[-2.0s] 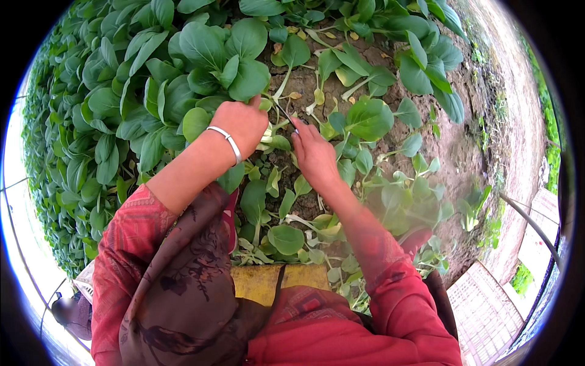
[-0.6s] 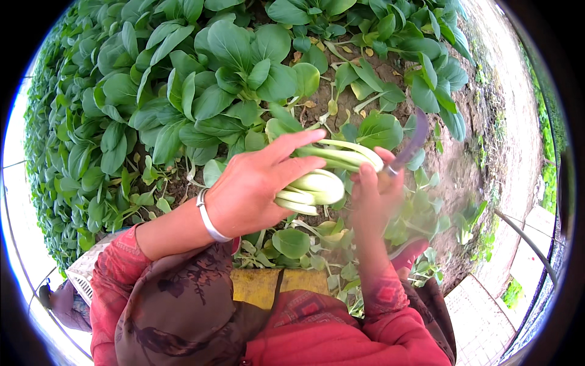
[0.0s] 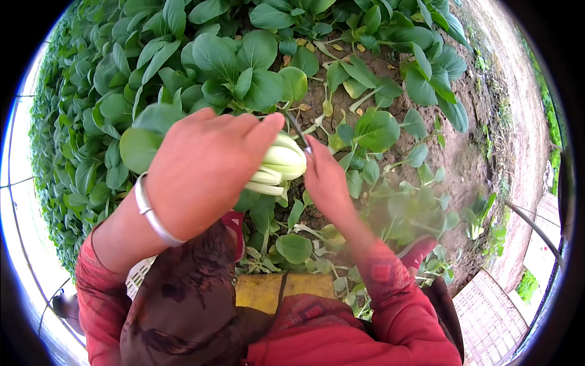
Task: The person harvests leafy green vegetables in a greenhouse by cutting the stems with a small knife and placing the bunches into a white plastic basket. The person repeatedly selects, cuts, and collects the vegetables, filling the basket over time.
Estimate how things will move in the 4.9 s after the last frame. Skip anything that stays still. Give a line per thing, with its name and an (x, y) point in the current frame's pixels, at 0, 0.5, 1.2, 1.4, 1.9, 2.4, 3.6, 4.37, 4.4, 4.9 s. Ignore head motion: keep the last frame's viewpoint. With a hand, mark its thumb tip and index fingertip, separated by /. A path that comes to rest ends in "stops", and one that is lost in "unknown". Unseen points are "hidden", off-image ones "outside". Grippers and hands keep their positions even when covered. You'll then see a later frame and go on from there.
small curved knife with wooden handle: (302, 138) (277, 127) (269, 116) (267, 118) (265, 119) (261, 117) (376, 83) (327, 118) (329, 117) (330, 69)
bunch of bok choy: (239, 160) (215, 120) (200, 129) (200, 131) (199, 133) (197, 130) (215, 159) (232, 165) (226, 164) (230, 156)
left hand: (237, 164)/(277, 124) (217, 115)/(221, 111) (203, 127)/(208, 120) (203, 130)/(211, 122) (204, 133)/(212, 123) (202, 131)/(209, 120) (237, 167)/(244, 134) (229, 201)/(253, 122) (223, 197)/(246, 122) (243, 171)/(252, 142)
right hand: (304, 156)/(306, 139) (277, 134)/(277, 120) (269, 127)/(272, 113) (268, 128)/(265, 124) (263, 130)/(267, 118) (261, 128)/(265, 115) (315, 108)/(344, 97) (303, 157)/(304, 137) (310, 152)/(307, 136) (295, 93)/(302, 81)

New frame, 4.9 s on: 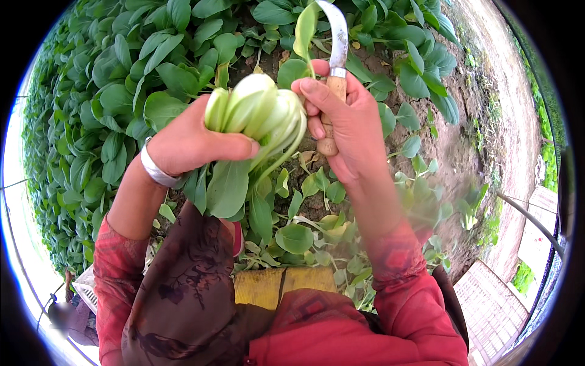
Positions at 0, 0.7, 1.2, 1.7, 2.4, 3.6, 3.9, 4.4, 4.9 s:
small curved knife with wooden handle: (338, 60) (364, 102) (371, 99) (295, 135) (269, 119) (291, 105) (375, 101) (305, 105) (312, 102)
bunch of bok choy: (243, 137) (231, 144) (223, 127) (227, 147) (216, 174) (220, 187) (221, 190) (235, 165) (176, 144)
left hand: (256, 150)/(263, 125) (221, 180)/(258, 104) (209, 141)/(229, 83) (232, 150)/(234, 129) (229, 182)/(230, 155) (227, 200)/(232, 162) (221, 211)/(243, 149) (233, 179)/(255, 140) (165, 154)/(186, 119)
right hand: (308, 79)/(312, 71) (341, 130)/(335, 117) (326, 117)/(323, 124) (303, 154)/(301, 136) (283, 134)/(275, 117) (284, 120)/(286, 109) (335, 119)/(351, 104) (275, 139)/(285, 132) (298, 127)/(305, 115)

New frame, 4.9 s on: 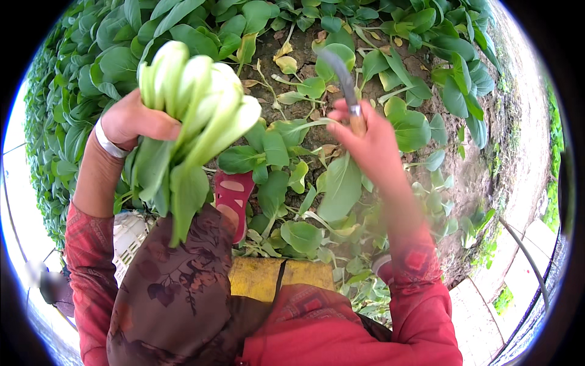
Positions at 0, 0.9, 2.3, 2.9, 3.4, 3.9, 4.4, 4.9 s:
small curved knife with wooden handle: (351, 96) (291, 170) (28, 203) (54, 173) hidden hidden hidden hidden
bunch of bok choy: (187, 124) (215, 188) (88, 230) (86, 322) (118, 302) (149, 248) stops
left hand: (173, 136)/(202, 94) (224, 198)/(232, 179) (72, 236)/(86, 165) (85, 328)/(74, 306) (125, 296)/(112, 296) (160, 248)/(153, 244) (166, 252)/(148, 243) (179, 259)/(149, 237)
right hand: (331, 122)/(338, 109) (296, 184)/(297, 167) (55, 238)/(59, 209) (78, 198)/(118, 149) (364, 167)/(365, 156) (408, 180)/(412, 172) (436, 193)/(439, 183) (412, 203)/(418, 200)

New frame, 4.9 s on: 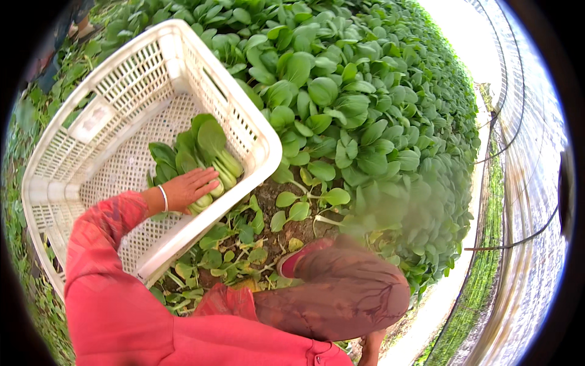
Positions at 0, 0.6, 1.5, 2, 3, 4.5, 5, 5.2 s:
small curved knife with wooden handle: hidden (372, 297) (344, 281) (356, 257) (348, 225) (349, 226) (346, 227) (364, 246)
bunch of bok choy: (186, 178) (174, 161) hidden hidden hidden hidden hidden hidden
bunch of bok choy: hidden hidden (385, 227) (385, 227) (361, 207) (358, 208) (354, 205) (370, 219)
left hand: (186, 219)/(217, 183) (191, 198)/(207, 180) (311, 241)/(319, 230) (367, 244)/(369, 240) (352, 210)/(357, 206) (346, 210)/(354, 206) (337, 208)/(351, 203) (347, 220)/(366, 217)
right hand: (373, 320)/(371, 322) (364, 301)/(359, 302) (336, 288)/(341, 282) (350, 265)/(357, 258) (342, 232)/(347, 227) (343, 233)/(348, 227) (338, 236)/(347, 231) (356, 247)/(358, 243)

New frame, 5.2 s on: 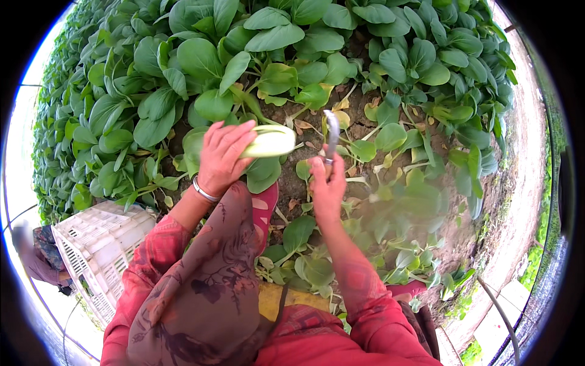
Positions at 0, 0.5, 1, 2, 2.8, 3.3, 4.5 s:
small curved knife with wooden handle: (331, 146) (346, 173) (366, 173) (254, 108) (255, 111) (290, 106) (315, 165)
bunch of bok choy: (239, 145) (272, 174) (255, 176) (195, 136) (192, 144) (203, 134) (248, 171)
left hand: (249, 156)/(255, 132) (291, 186)/(318, 160) (283, 185)/(298, 159) (214, 125)/(214, 119) (208, 134)/(210, 123) (220, 145)/(217, 131) (260, 201)/(271, 175)
right hand: (314, 162)/(322, 149) (326, 187)/(328, 175) (342, 181)/(345, 173) (257, 120)/(261, 107) (258, 122)/(260, 111) (269, 122)/(281, 105) (296, 196)/(305, 188)

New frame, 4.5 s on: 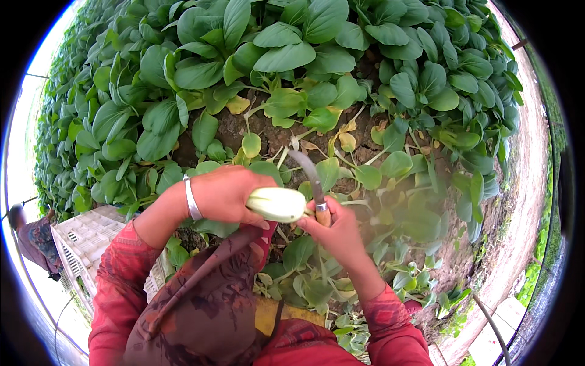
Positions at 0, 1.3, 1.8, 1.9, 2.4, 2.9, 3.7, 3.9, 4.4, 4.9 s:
small curved knife with wooden handle: (317, 190) (312, 122) (281, 112) (290, 109) (290, 109) (291, 112) (403, 167) (358, 174) (347, 171) (321, 137)
bunch of bok choy: (251, 199) (214, 115) (214, 117) (215, 121) (211, 129) (207, 131) (261, 178) (275, 176) (273, 170) (251, 119)
left hand: (261, 225)/(274, 199) (232, 111)/(237, 102) (232, 111)/(239, 103) (231, 115)/(238, 106) (227, 120)/(233, 111) (218, 127)/(229, 110) (278, 183)/(290, 142) (295, 206)/(305, 148) (285, 186)/(299, 144) (265, 129)/(275, 118)
right hand: (298, 221)/(306, 212) (307, 133)/(312, 121) (277, 128)/(280, 115) (283, 122)/(288, 111) (288, 123)/(292, 111) (287, 129)/(292, 117) (351, 175)/(371, 164) (319, 185)/(328, 177) (352, 176)/(328, 173) (318, 146)/(319, 133)

